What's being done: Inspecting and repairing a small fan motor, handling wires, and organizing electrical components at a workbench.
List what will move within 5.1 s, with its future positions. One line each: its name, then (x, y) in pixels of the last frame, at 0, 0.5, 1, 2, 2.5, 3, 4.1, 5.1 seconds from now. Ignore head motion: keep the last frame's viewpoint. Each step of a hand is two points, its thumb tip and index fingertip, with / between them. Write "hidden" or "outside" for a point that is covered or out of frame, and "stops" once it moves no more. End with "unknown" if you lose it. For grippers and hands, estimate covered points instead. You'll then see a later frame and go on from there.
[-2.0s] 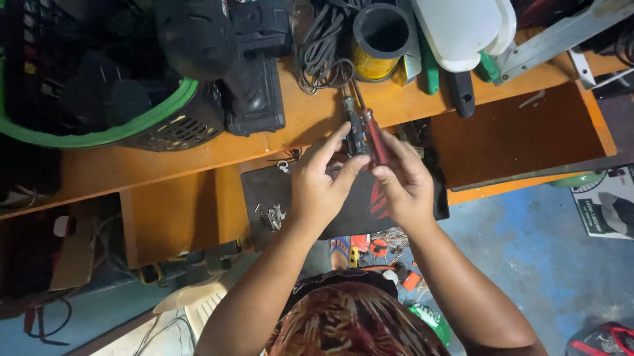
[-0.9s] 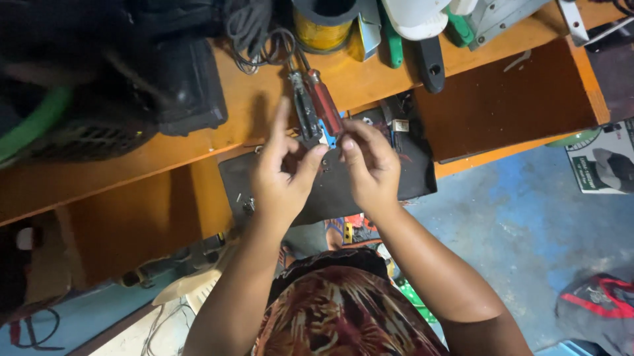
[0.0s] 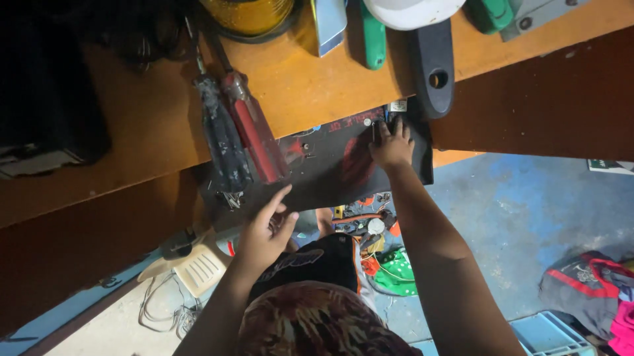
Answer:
blue pen-style tire gauge: (386, 115) (374, 133) (373, 134) (391, 213) (353, 215) (348, 223) (370, 242) (414, 160)
dark flat plastic strips: (389, 121) (380, 131) (378, 130) (366, 206) (287, 193) (265, 206) (212, 267) (252, 215)
small pointed metal piece: hidden hidden hidden hidden hidden (309, 223) (251, 274) (285, 198)
left hand: (296, 217)/(290, 189) (306, 214)/(301, 188) (309, 219)/(305, 197) (368, 224)/(378, 210) (273, 189)/(295, 182) (288, 213)/(287, 217) (233, 285)/(257, 285) (285, 221)/(293, 211)
right hand: (370, 146)/(382, 121) (365, 172)/(380, 152) (367, 158)/(391, 145) (386, 241)/(358, 208) (345, 240)/(321, 220) (328, 243)/(319, 203) (343, 252)/(338, 233) (394, 164)/(397, 142)

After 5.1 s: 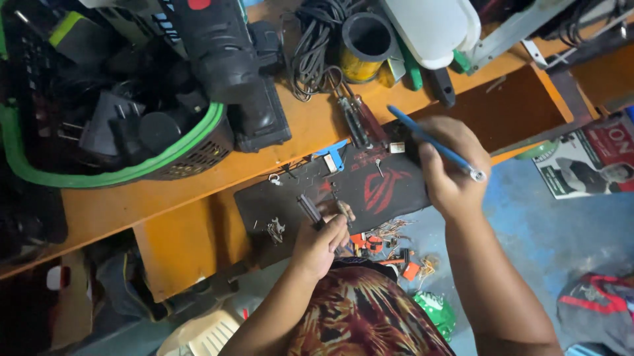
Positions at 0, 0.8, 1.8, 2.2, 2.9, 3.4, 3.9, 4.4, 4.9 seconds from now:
blue pen-style tire gauge: (436, 144) (344, 123) stops
dark flat plastic strips: (315, 218) (324, 206) (339, 215) (357, 257) (369, 290) (370, 277) (399, 251) (431, 227) (436, 225)
small pointed metal piece: (339, 201) (346, 191) (371, 205) (394, 257) hidden hidden hidden hidden hidden
left hand: (341, 218)/(345, 211) (349, 204)/(350, 198) (364, 217)/(370, 211) (378, 263)/(379, 270) (383, 301)/(385, 298) (379, 288)/(384, 276) (398, 259)/(400, 254) (427, 239)/(425, 238) (421, 225)/(422, 226)
right hand: (426, 146)/(426, 132) (377, 140)/(400, 89) (403, 160)/(402, 162) (406, 259)/(399, 255) (435, 326)/(440, 322) (438, 286)/(437, 283) (409, 256)/(409, 252) (435, 237)/(430, 232) (458, 225)/(445, 214)

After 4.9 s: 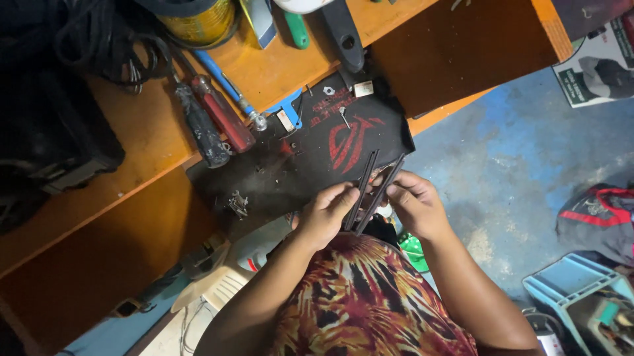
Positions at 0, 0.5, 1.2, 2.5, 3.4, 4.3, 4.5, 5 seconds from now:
dark flat plastic strips: (371, 193) (372, 182) (379, 191) (238, 187) (150, 121) (127, 140) stops
small white box: (364, 89) (364, 89) (364, 89) (364, 89) (364, 89) hidden hidden (367, 126)
left hand: (354, 193)/(361, 192) (371, 196)/(368, 183) (375, 194)/(377, 178) (272, 183)/(282, 158) (235, 194)/(248, 182) (305, 190)/(306, 181) (305, 189)/(307, 180) (341, 176)/(331, 160)
right hand: (390, 192)/(376, 181) (382, 186)/(377, 182) (472, 165)/(390, 125) (308, 212)/(310, 215) (246, 172)/(256, 175) (353, 122)/(357, 103) (356, 125)/(366, 105) (367, 124)/(361, 122)

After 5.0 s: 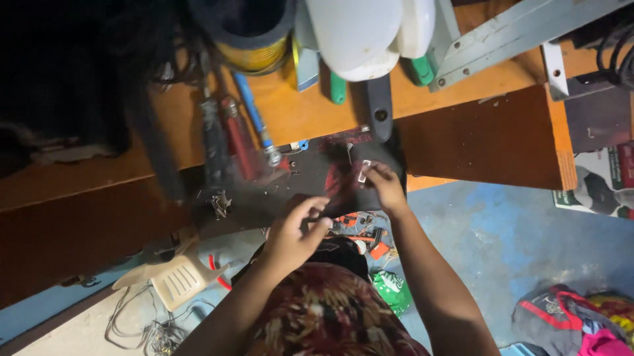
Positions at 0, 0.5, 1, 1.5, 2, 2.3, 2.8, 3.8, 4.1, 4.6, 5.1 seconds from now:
small white box: (365, 172) (325, 245) (250, 219) (111, 220) outside outside hidden hidden hidden hidden hidden
thin bent metal wire: hidden hidden hidden hidden hidden hidden hidden (303, 170) (325, 199) (384, 244) (396, 222)
left hand: (328, 220)/(324, 200) (326, 261)/(311, 224) (227, 236)/(220, 213) (118, 265)/(4, 263) (84, 257)/(26, 242) (135, 239)/(116, 220) (233, 223)/(231, 207) (262, 247)/(261, 231) (305, 226)/(301, 201) (344, 253)/(345, 243) (310, 237)/(310, 212)
right hand: (366, 170)/(360, 165) (364, 235)/(333, 199) (281, 239)/(280, 208) (135, 245)/(123, 227) outside outside (311, 198)/(314, 196) (310, 176)/(311, 173) (363, 191)/(359, 192) (417, 228)/(409, 230) (392, 227)/(392, 230)

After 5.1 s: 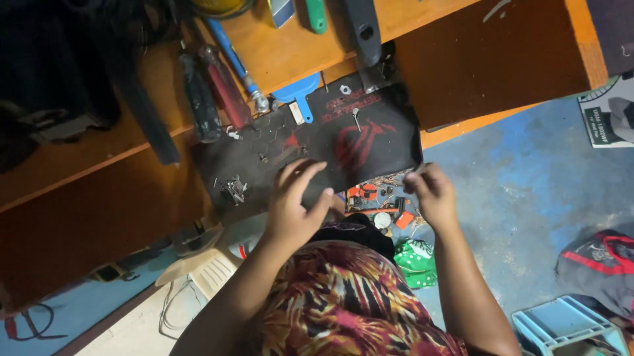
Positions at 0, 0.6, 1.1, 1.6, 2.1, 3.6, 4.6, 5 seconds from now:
long silver bolt: (357, 119) (357, 119) (345, 122) (328, 139) (348, 174) (168, 351) outside outside
left hand: (327, 190)/(321, 164) (308, 200)/(305, 183) (292, 206)/(287, 191) (303, 186)/(297, 174) (347, 180)/(348, 170) (191, 325)/(200, 317) outside outside
right hand: (416, 174)/(417, 178) (387, 178)/(393, 175) (345, 134)/(351, 131) (339, 150)/(332, 146) (360, 194)/(356, 189) (254, 325)/(250, 322) (219, 333)/(213, 327) (193, 333)/(193, 332)

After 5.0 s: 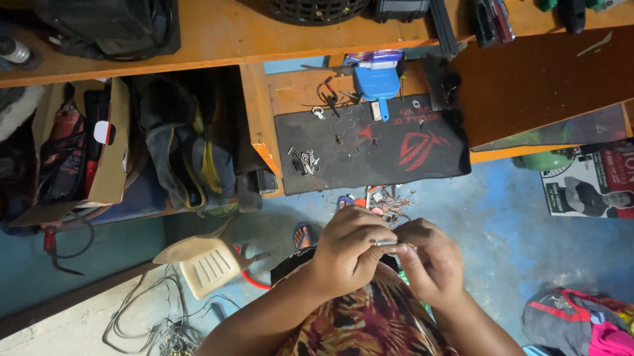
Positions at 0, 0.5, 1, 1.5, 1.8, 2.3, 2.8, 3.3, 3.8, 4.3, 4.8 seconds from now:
long silver bolt: (385, 242) (384, 232) (371, 224) (371, 222) (373, 225) (366, 228) (369, 226) (370, 227) (376, 224) (392, 230) (399, 236)
left hand: (396, 246)/(391, 241) (389, 239)/(385, 232) (379, 231)/(374, 227) (379, 231)/(377, 226) (382, 238)/(379, 222) (381, 240)/(376, 226) (382, 237)/(381, 224) (383, 238)/(381, 225) (385, 234)/(386, 218) (385, 235)/(383, 225) (392, 243)/(386, 236)
right hand: (400, 245)/(400, 244) (401, 236)/(401, 233) (396, 235)/(392, 230) (392, 235)/(394, 229) (392, 232)/(397, 228) (383, 235)/(392, 230) (385, 231)/(391, 226) (384, 234)/(392, 228) (397, 226)/(400, 224) (411, 237)/(410, 226) (418, 237)/(415, 229)

